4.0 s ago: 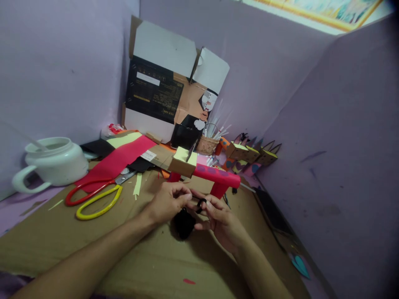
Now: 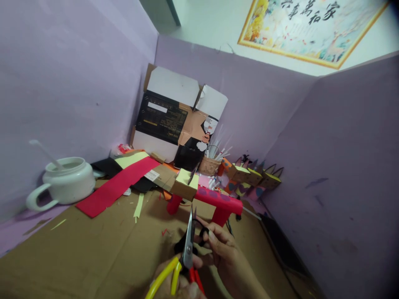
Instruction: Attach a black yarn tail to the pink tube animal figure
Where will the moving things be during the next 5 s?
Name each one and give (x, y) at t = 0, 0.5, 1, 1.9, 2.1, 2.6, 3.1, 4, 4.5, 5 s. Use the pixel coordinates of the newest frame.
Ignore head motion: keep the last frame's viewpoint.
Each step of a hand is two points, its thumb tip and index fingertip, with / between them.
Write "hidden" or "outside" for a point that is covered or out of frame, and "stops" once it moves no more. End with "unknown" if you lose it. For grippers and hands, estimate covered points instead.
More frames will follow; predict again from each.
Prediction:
black yarn ball: (180, 247) (180, 247) (192, 258) (114, 162) stops
black yarn tail: (203, 237) (209, 229) (210, 229) (205, 236) (201, 239) (201, 242) (201, 245) (208, 242) (204, 235) (201, 224)
right hand: (207, 233)/(205, 242) (211, 226)/(209, 231) (212, 227)/(211, 233) (207, 233)/(205, 238) (204, 233)/(201, 244) (201, 240)/(197, 251) (203, 240)/(201, 249) (214, 228)/(199, 234) (205, 234)/(197, 245) (197, 240)/(203, 226)

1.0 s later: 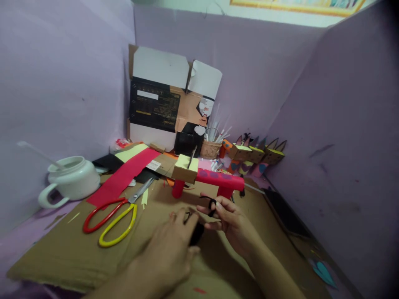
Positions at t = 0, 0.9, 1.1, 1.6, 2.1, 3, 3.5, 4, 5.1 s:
black yarn ball: (196, 233) (113, 157) stops
black yarn tail: (212, 207) (207, 213) (204, 216) (205, 218) (205, 222) (211, 218) (207, 212) (204, 204) (208, 221)
left hand: (186, 243)/(195, 221) (192, 195)/(198, 193) (200, 205)/(212, 206) (202, 213)/(211, 221) (200, 213)/(206, 222) (201, 208)/(207, 214) (199, 201)/(201, 208) (194, 195)/(196, 200) (198, 209)/(203, 218)
right hand: (214, 204)/(214, 211) (209, 210)/(208, 215) (206, 211)/(205, 220) (204, 217)/(202, 227) (206, 217)/(205, 225) (215, 205)/(202, 212) (206, 211)/(201, 222) (201, 217)/(206, 205) (221, 204)/(201, 203)

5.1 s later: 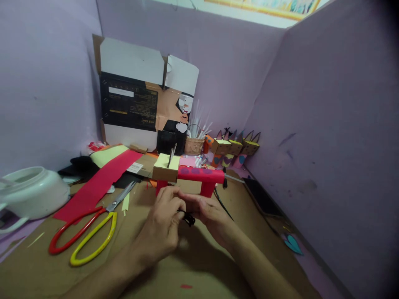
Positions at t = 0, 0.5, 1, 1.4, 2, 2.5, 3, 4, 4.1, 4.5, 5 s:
black yarn tail: (188, 218) (185, 215) (185, 213) (187, 215) (196, 213) (195, 210) (194, 207) (201, 219) (199, 220) (201, 213) (203, 211)
left hand: (179, 209)/(185, 216) (180, 210)/(185, 216) (180, 208)/(185, 215) (184, 210)/(188, 216) (183, 210)/(195, 206) (183, 211)/(190, 220) (180, 207)/(181, 214) (185, 213)/(187, 221) (186, 206)/(185, 217) (184, 218)/(185, 228) (186, 209)/(186, 223)
right hand: (200, 200)/(182, 202) (185, 214)/(175, 226) (186, 215)/(191, 229) (187, 217)/(187, 222) (187, 213)/(186, 222) (187, 217)/(188, 222) (192, 205)/(192, 214) (190, 214)/(187, 223) (189, 217)/(189, 229) (191, 210)/(188, 218) (193, 205)/(191, 214)

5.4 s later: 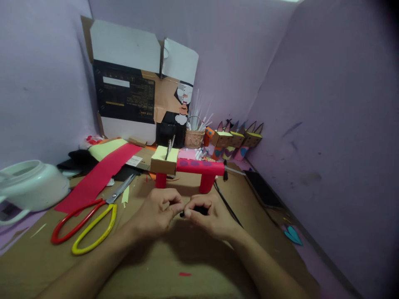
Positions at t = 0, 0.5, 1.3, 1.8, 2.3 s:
black yarn tail: (196, 211) (199, 201) (182, 202) (175, 204) (179, 213)
left hand: (184, 203)/(180, 214) (191, 198)/(191, 205) (184, 193)/(187, 194) (180, 190)/(179, 197) (190, 201)/(184, 210)
right hand: (184, 211)/(184, 220) (193, 196)/(187, 200) (183, 209)/(180, 190) (184, 216)/(173, 192) (188, 199)/(183, 198)

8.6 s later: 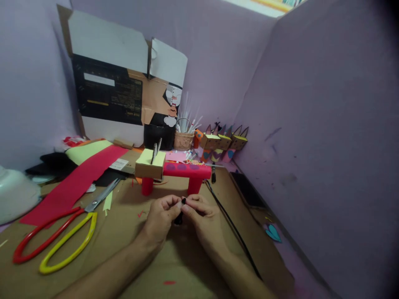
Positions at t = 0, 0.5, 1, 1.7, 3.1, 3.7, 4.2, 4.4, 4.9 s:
black yarn tail: (180, 214) (189, 216) (189, 222) hidden (208, 166) stops
left hand: (190, 204)/(185, 208) (194, 205)/(189, 216) (189, 212)/(188, 217) (196, 195)/(197, 203) (188, 177)/(199, 168) stops
right hand: (183, 207)/(181, 205) (188, 206)/(188, 207) (183, 213)/(185, 219) (198, 200)/(200, 206) (209, 166)/(219, 164) (208, 167)/(214, 165) (208, 168)/(214, 165) stops

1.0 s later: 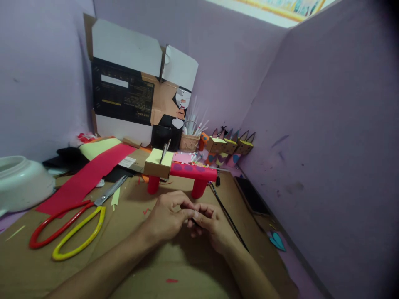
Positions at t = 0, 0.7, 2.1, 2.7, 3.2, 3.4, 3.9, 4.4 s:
black yarn tail: (194, 222) hidden (214, 169) (214, 169) (213, 170) (213, 169) (213, 169) (217, 168)
left hand: (195, 211)/(194, 216) (202, 196)/(202, 203) (194, 177)/(205, 170) stops
right hand: (190, 212)/(190, 219) (204, 201)/(205, 207) (215, 168)/(225, 167) (214, 169)/(220, 168) (214, 170)/(220, 167) (215, 169)/(218, 167) (215, 169)/(217, 168) (223, 165)/(219, 160)

